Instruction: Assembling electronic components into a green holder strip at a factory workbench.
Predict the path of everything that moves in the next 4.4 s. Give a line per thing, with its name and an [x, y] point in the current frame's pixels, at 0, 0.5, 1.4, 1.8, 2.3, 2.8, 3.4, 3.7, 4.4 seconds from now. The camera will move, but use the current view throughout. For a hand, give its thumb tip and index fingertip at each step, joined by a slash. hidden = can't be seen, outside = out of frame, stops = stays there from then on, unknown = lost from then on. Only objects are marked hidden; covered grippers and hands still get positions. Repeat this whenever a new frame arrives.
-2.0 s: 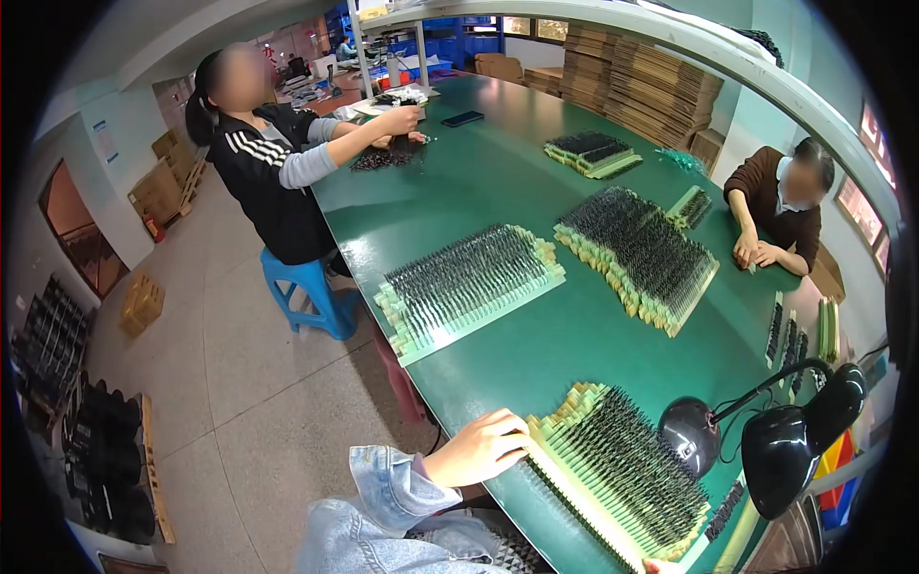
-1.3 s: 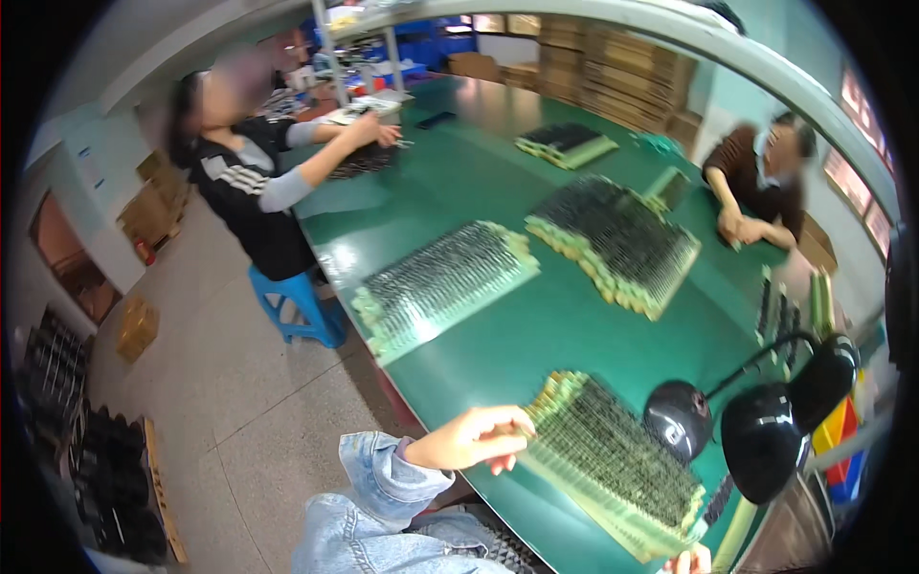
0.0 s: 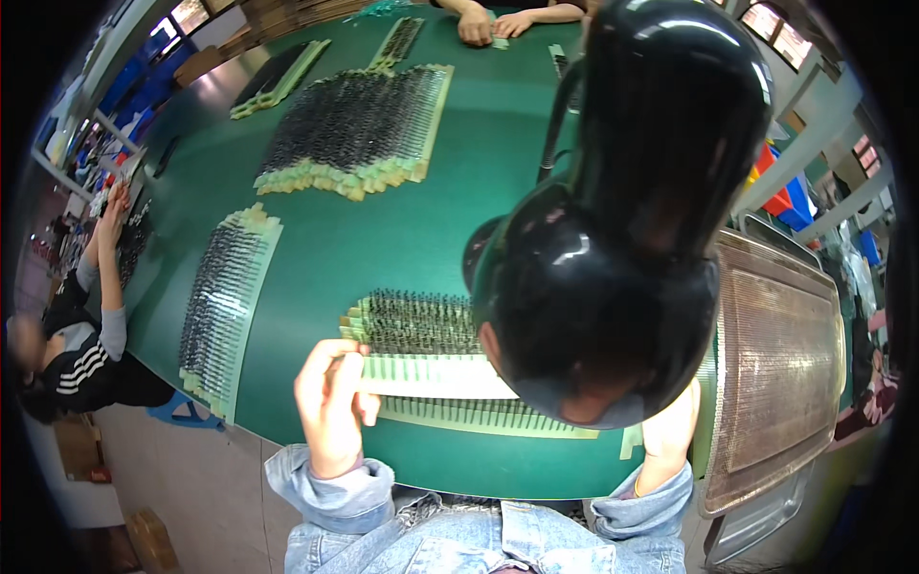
green holder strip with black components: [495, 377] [509, 363] [534, 380] [536, 393] [506, 410] [498, 447] [492, 438] [481, 409] [246, 302]
left hand: [353, 354]/[360, 350] [398, 352]/[403, 338] [358, 349]/[362, 314] [354, 355]/[357, 370] [375, 382]/[391, 361] [434, 453]/[454, 431] [396, 426]/[420, 407] [352, 427]/[292, 364] [245, 351]/[234, 333]
right hand: [668, 360]/[654, 337] [715, 352]/[703, 337] [712, 366]/[694, 358] [718, 368]/[693, 348] [683, 367]/[670, 345] [561, 428]/[572, 408] [616, 426]/[642, 370] [620, 440]/[626, 429] [596, 437]/[605, 404]

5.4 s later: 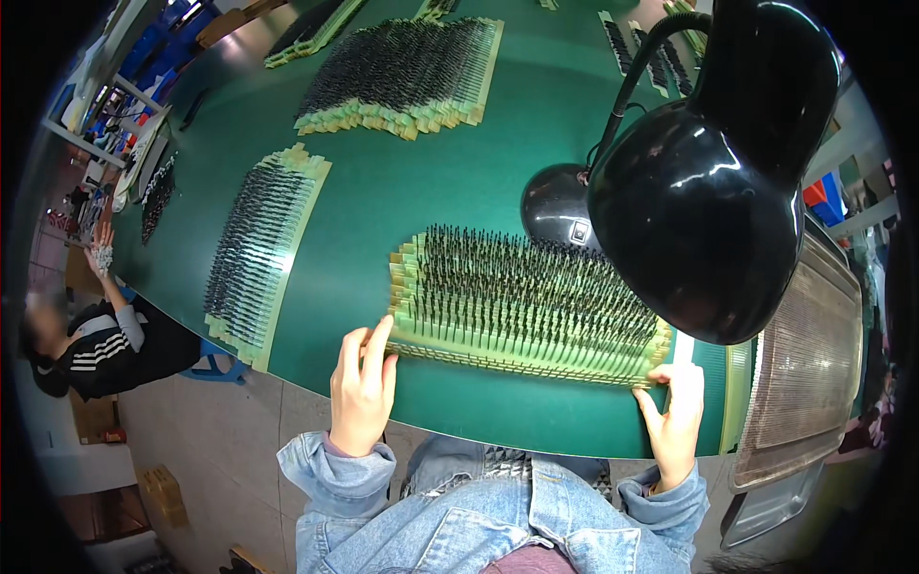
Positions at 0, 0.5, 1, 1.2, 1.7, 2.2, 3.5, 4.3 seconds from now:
green holder strips with black components: [517, 367] [524, 389] [526, 329] [550, 332] [547, 332] [547, 318] [562, 298] [590, 357]
left hand: [391, 362]/[386, 322] [372, 377]/[375, 365] [348, 290]/[362, 280] [355, 277]/[369, 263] [355, 268]/[370, 259] [378, 278]/[395, 261] [454, 289]/[428, 226] [477, 380]/[509, 348]
right hand: [643, 395]/[662, 372] [648, 397]/[655, 380] [708, 324]/[696, 309] [716, 339]/[704, 313] [707, 346]/[695, 311] [721, 327]/[705, 296] [764, 324]/[756, 307] [746, 314]/[727, 309]

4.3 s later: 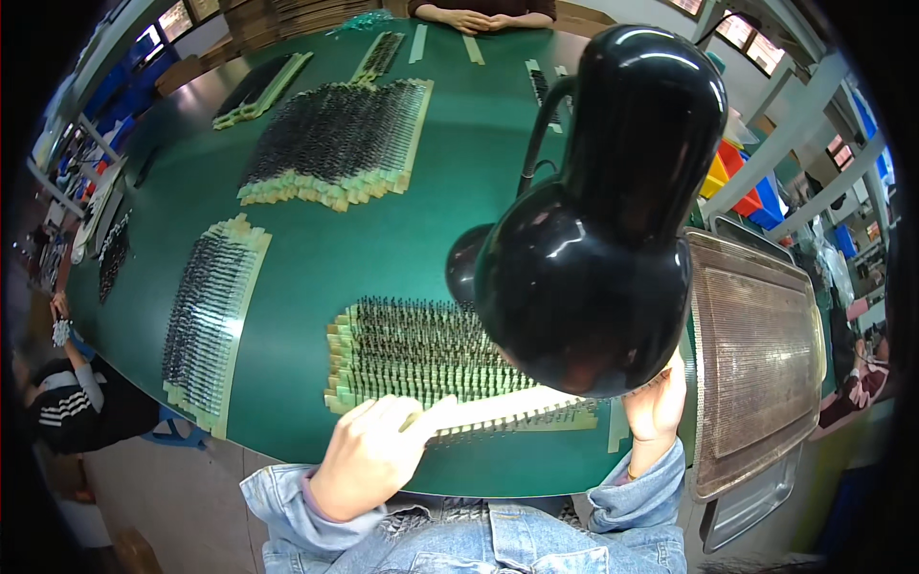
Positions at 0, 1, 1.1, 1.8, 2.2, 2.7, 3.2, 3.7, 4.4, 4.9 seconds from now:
green holder strips with black components: [524, 406] [243, 324] stops
green holder strips with black components: hidden [436, 419] [436, 419] [458, 422] [459, 425] [467, 377] [485, 384] [474, 382] [471, 385] [495, 379]
left hand: [417, 437]/[442, 407] [308, 416]/[281, 373] [321, 422]/[298, 378] [345, 426]/[340, 403] [328, 429]/[327, 415] [294, 356]/[304, 347] [296, 353]/[300, 341] [298, 358]/[305, 362] [334, 376]/[337, 373] [385, 364]/[384, 342]
right hand: [680, 341]/[658, 340] [576, 419]/[593, 387] [577, 419]/[593, 387] [584, 434]/[592, 410] [600, 420]/[606, 408] [635, 368]/[616, 370] [631, 384]/[620, 379] [645, 378]/[623, 382] [639, 363]/[645, 331] [687, 363]/[689, 336]

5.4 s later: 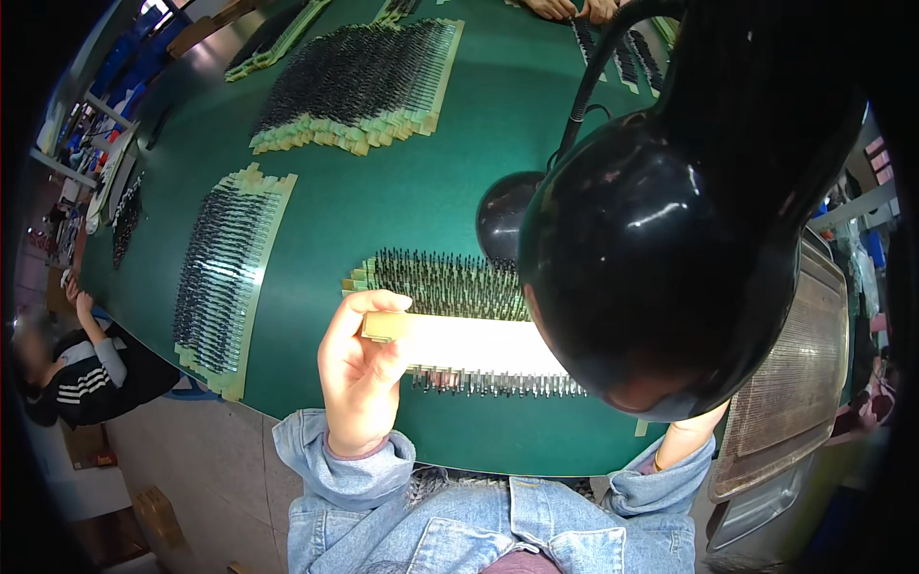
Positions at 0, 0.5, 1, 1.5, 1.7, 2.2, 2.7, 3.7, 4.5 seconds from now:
green holder strips with black components: [524, 352] [538, 353] [536, 351] [539, 349] [560, 343] [409, 254] [253, 278] [264, 282] [264, 282]
left hand: [399, 340]/[400, 302] [375, 324]/[364, 280] [406, 322]/[393, 284] [457, 346]/[433, 301] [519, 413]/[502, 338] [321, 382]/[323, 370] [248, 339]/[233, 330] [360, 373]/[360, 350] [368, 379]/[364, 355]
right hand: [742, 330]/[732, 331] [743, 338]/[728, 327] [737, 333]/[722, 319] [741, 329]/[732, 334] [746, 330]/[732, 336] [712, 344]/[701, 314] [668, 370]/[666, 345] [627, 398]/[634, 374] [616, 394]/[632, 370]

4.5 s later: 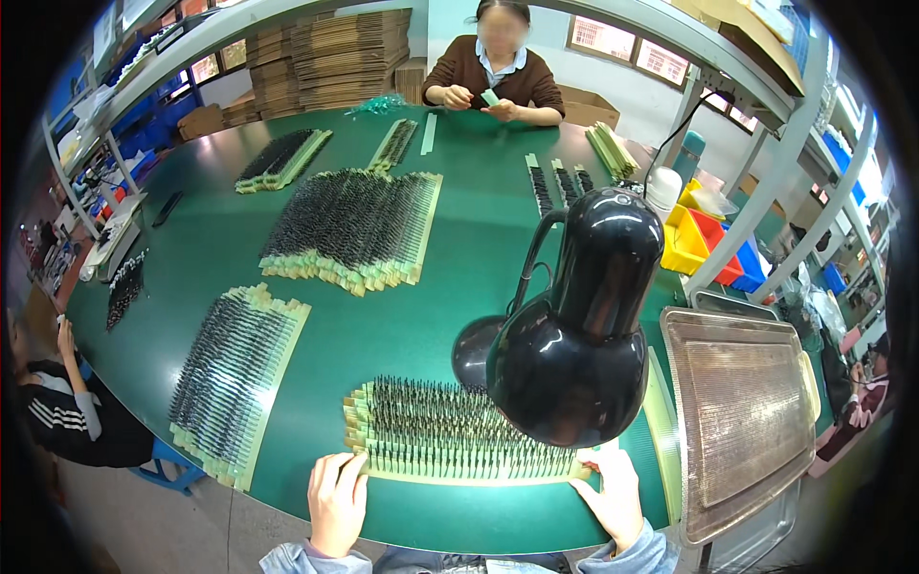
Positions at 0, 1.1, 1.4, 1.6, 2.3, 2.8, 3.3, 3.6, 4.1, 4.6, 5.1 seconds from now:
green holder strip with black components: [474, 469] [469, 486] [476, 495] [472, 473] [473, 469] [481, 456] [494, 442] [495, 432] [485, 431] [496, 449] [440, 426]
left hand: [362, 480]/[360, 460] [357, 497]/[359, 477] [350, 499]/[353, 492] [336, 477]/[339, 468] [323, 431]/[333, 430] [351, 431]/[364, 426] [402, 429]/[408, 428] [410, 425]/[403, 394] [398, 419]/[384, 379] [439, 442]/[399, 399] [352, 485]/[355, 470]
right hand: [577, 483]/[588, 462] [579, 489]/[581, 477] [593, 486]/[594, 476] [607, 447]/[604, 443] [612, 445]/[600, 438] [630, 428]/[618, 414] [671, 410]/[653, 397] [676, 412]/[665, 391] [674, 413]/[661, 392] [655, 414]/[640, 396] [616, 448]/[610, 418]

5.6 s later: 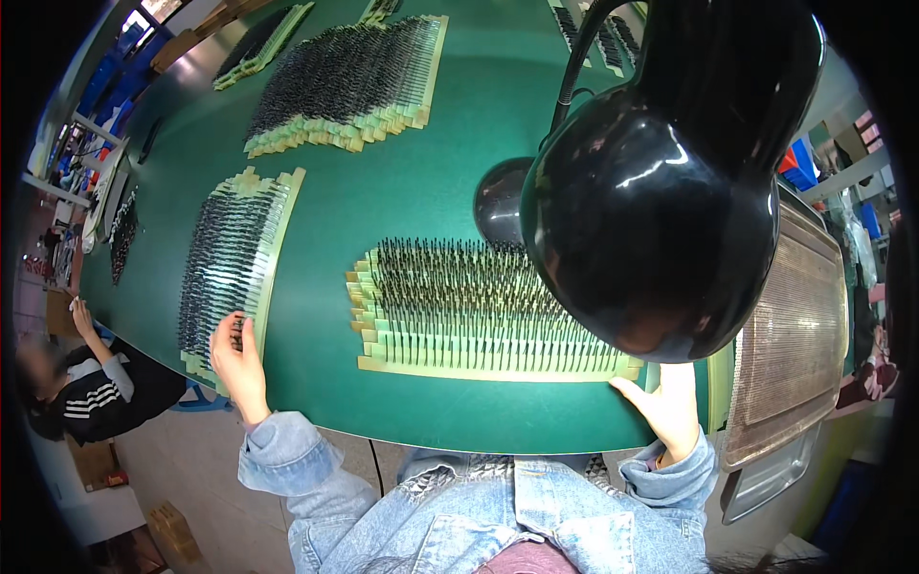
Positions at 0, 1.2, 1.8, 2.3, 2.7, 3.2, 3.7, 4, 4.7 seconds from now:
green holder strips with black components: [495, 366] [505, 344] [495, 362] [497, 347] [499, 358] [492, 350] [519, 330] [528, 316] [551, 331]
left hand: [244, 323]/[237, 317] [386, 353]/[374, 331] [361, 368]/[350, 351] [311, 339]/[313, 313] [299, 339]/[305, 315] [311, 341]/[318, 318] [394, 315]/[400, 301] [424, 319]/[404, 258] [389, 310]/[371, 257]
right hand: [622, 382]/[641, 342] [621, 359]/[642, 332] [644, 351]/[651, 337] [672, 318]/[655, 316] [685, 336]/[662, 339] [689, 319]/[662, 298] [733, 305]/[720, 287] [747, 304]/[737, 284] [740, 306]/[724, 286]

